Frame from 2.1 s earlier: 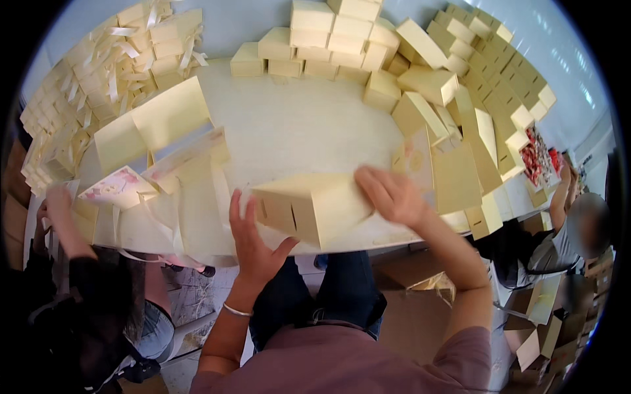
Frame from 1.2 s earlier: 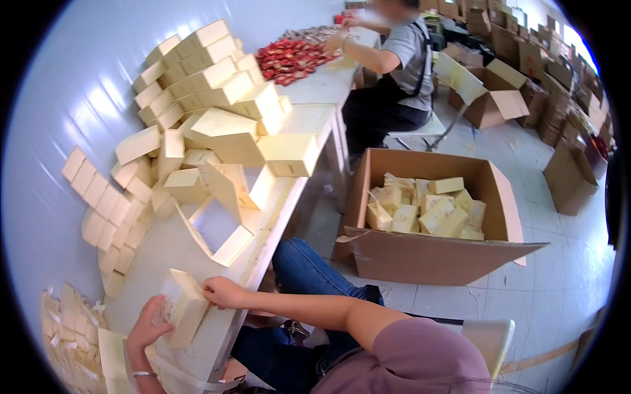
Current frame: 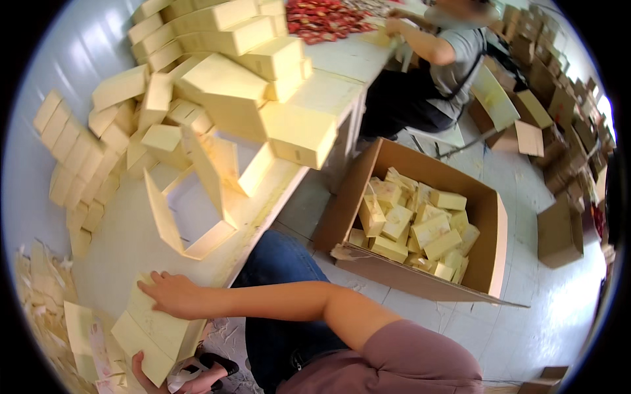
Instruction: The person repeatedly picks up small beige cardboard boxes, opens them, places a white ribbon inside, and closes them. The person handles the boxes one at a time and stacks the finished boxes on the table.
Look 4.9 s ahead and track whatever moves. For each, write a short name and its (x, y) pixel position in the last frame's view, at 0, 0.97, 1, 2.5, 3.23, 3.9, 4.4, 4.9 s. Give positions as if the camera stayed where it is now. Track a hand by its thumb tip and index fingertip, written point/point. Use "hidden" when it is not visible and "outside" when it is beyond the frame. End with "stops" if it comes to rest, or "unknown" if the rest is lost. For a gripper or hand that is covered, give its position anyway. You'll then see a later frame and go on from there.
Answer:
beige gift box with floral lid: (160, 330) (152, 323) (154, 322) (144, 327) (144, 327) (144, 327) (143, 323) (151, 317)
white satin ribbon: hidden (148, 328) (150, 327) (188, 348) (227, 331) (168, 357) (194, 324) (196, 324)
left hand: (142, 356)/(149, 345) (143, 358)/(153, 342) (142, 354)/(153, 340) (118, 343)/(132, 346) (158, 320)/(177, 327) outside (152, 341)/(145, 337) (151, 322)/(145, 319)
right hand: (158, 318)/(147, 291) (122, 317)/(147, 310) (135, 315)/(151, 305) (272, 285)/(283, 279) (250, 230)/(250, 215) (117, 244)/(111, 247) (161, 298)/(167, 297) (156, 300)/(160, 301)

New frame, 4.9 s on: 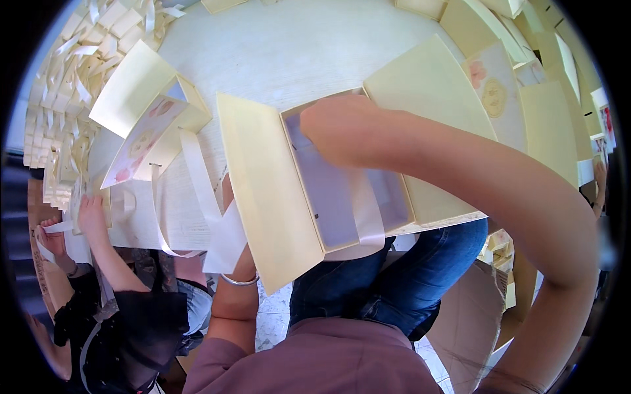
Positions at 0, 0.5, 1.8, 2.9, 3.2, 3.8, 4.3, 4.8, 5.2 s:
beige gift box with floral lid: (345, 175) (348, 181) (286, 190) (307, 156) (310, 156) (309, 153) (299, 164) (336, 151) (224, 116)
white satin ribbon: (368, 222) (355, 230) (374, 230) (333, 275) (335, 271) (335, 266) (254, 217) (246, 206) (212, 233)
left hand: (289, 157)/(282, 144) (292, 158)/(287, 150) (382, 213)/(425, 217) (272, 239)/(224, 188) (259, 226)/(227, 185) (278, 211)/(269, 192) (188, 258)/(168, 252) (235, 232)/(228, 227) (215, 279)/(217, 290)
right hand: (331, 139)/(332, 143) (306, 142)/(303, 142) (348, 233)/(315, 176) (306, 207)/(318, 210) (332, 184)/(344, 188) (300, 188)/(303, 188) (364, 214)/(339, 186) (351, 224)/(357, 174) (269, 166)/(245, 113)

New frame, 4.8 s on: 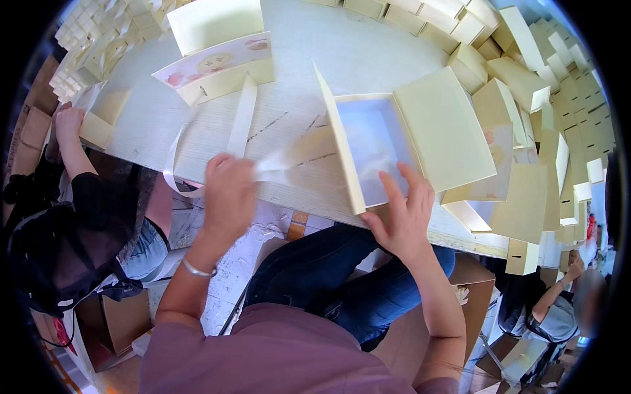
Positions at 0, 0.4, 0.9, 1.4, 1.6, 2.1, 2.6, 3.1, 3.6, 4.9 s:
beige gift box with floral lid: (377, 150) (295, 84) (215, 47) stops
white satin ribbon: (276, 164) (224, 177) (187, 108) stops
beige gift box with floral lid: hidden outside outside outside outside (337, 58) (358, 132) (375, 157) (368, 150) (379, 147)
left hand: (257, 181)/(252, 174) (203, 223)/(199, 235) (303, 138)/(299, 97) outside outside (258, 59)/(279, 67) (324, 103)/(298, 65) (352, 208)/(347, 142) (319, 158)/(321, 113) (293, 211)/(274, 172)
right hand: (360, 213)/(386, 173) (312, 140)/(316, 90) (321, 116)/(331, 84) (341, 109)/(351, 90) (340, 110)/(350, 92) (438, 95)/(444, 82) (436, 183)/(441, 170) (368, 213)/(387, 192) (363, 210)/(382, 184) (383, 139)/(390, 135)

